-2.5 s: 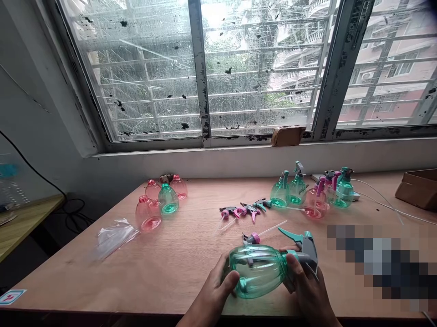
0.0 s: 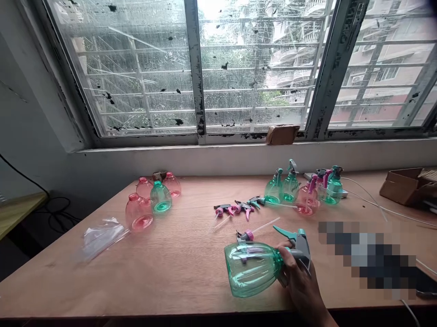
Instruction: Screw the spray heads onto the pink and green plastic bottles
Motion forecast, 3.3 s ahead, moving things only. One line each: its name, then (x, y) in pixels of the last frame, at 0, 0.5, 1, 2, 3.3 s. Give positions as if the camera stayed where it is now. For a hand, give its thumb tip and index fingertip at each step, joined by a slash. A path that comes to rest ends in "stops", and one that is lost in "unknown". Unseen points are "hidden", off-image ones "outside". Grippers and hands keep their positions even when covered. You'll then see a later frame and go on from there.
right hand: (276, 250)/(282, 250) (276, 253)/(281, 252) (281, 251)/(283, 254) (276, 250)/(279, 250) (275, 249)/(282, 261)

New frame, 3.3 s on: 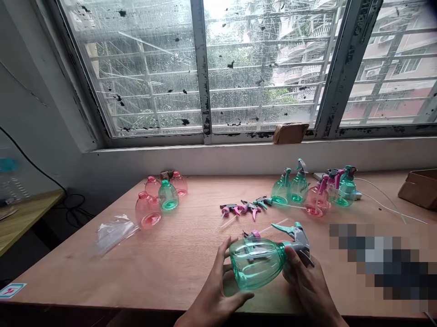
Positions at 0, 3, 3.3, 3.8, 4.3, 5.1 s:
green spray bottle with grey and teal head: (263, 263) (263, 265) (262, 265) (261, 254) (260, 255) (259, 262)
right hand: (283, 251)/(290, 263) (282, 254)/(283, 258) (283, 252)/(282, 259) (283, 251)/(279, 251) (283, 251)/(278, 250) (280, 250)/(276, 252)

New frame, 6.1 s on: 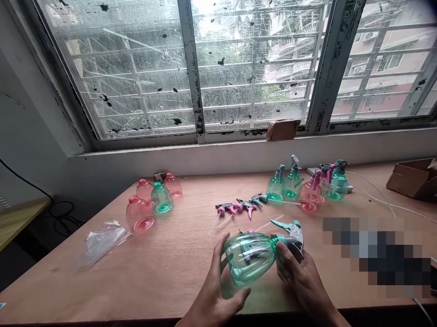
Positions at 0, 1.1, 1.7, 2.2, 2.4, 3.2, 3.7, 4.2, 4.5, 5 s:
left hand: (252, 292)/(230, 236) (236, 263)/(228, 230) (242, 266)/(230, 232) (248, 275)/(234, 232) (241, 261)/(234, 233) (248, 282)/(234, 237) (241, 275)/(233, 238) (240, 271)/(227, 233) (240, 272)/(228, 235) (236, 264)/(231, 236)
right hand: (279, 244)/(273, 240) (280, 246)/(274, 240) (280, 246)/(275, 243) (280, 246)/(275, 243) (280, 245)/(275, 242) (279, 246)/(274, 240) (280, 248)/(274, 243) (280, 249)/(273, 245) (278, 250)/(271, 246) (278, 251)/(277, 256)

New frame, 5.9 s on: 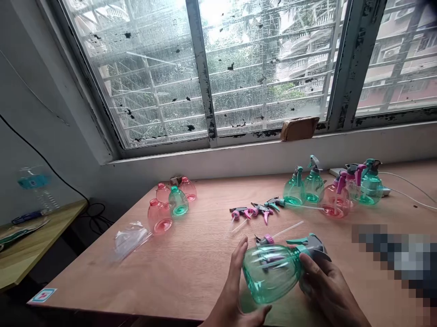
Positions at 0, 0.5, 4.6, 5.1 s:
green spray bottle with grey and teal head: (276, 272) (281, 268) (317, 211) (312, 207)
left hand: (268, 307)/(245, 242) (266, 303)/(254, 246) unknown
right hand: (300, 254)/(291, 253) (306, 253)/(295, 248) (320, 207)/(325, 205) (308, 197)/(319, 193)

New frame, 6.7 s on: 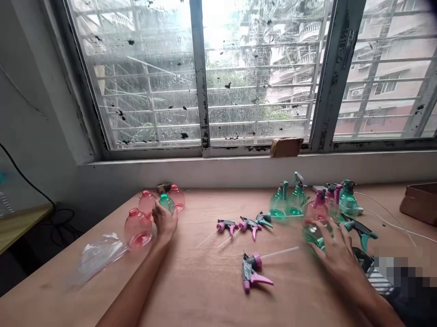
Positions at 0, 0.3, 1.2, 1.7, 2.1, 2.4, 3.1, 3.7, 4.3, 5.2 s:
green spray bottle with grey and teal head: (324, 233) (316, 235) (295, 217) stops
green plastic bottle: (166, 207) (175, 207) (188, 208) (197, 209) (198, 209) (198, 204) (236, 289) (235, 299) (253, 316) (247, 312)
grey and teal spray head: (264, 220) (264, 220) (264, 220) (264, 220) (262, 218) (250, 201) (332, 251) (357, 286) (324, 294) (318, 299)
left hand: (174, 204)/(167, 198) (182, 206)/(175, 200) (192, 213)/(188, 208) (199, 213)/(195, 207) (200, 213)/(196, 205) (201, 211)/(197, 202) (231, 298)/(229, 275) (219, 278)/(229, 282) (243, 312)/(244, 284) (236, 308)/(235, 276)
right hand: (313, 238)/(314, 224) (303, 252)/(298, 231) (304, 235)/(280, 217) (281, 223)/(265, 215) (257, 218)/(257, 209) (252, 202)/(249, 194) (319, 258)/(300, 253) (331, 265)/(318, 263) (294, 280)/(295, 286) (282, 292)/(283, 286)

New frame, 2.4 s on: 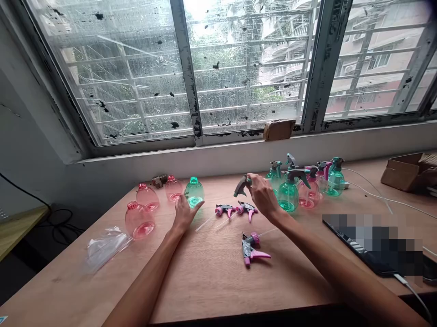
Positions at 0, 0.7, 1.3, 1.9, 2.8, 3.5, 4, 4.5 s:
green plastic bottle: (195, 193) (235, 261) (234, 269) (251, 279) (245, 278) (251, 272) stops
grey and teal spray head: (244, 184) (317, 219) (337, 245) (309, 255) (304, 259) (308, 254) stops
left hand: (199, 198)/(194, 190) (231, 269)/(229, 251) (219, 253)/(229, 257) (241, 278)/(242, 256) (236, 275)/(234, 251) (252, 314)/(232, 246) (251, 315)/(229, 242) (251, 310)/(230, 244)
right hand: (246, 185)/(243, 178) (307, 228)/(291, 225) (316, 232)/(306, 232) (285, 248)/(287, 253) (275, 258)/(276, 254) (283, 254)/(278, 252) (281, 251)/(271, 248) (281, 253)/(281, 263)

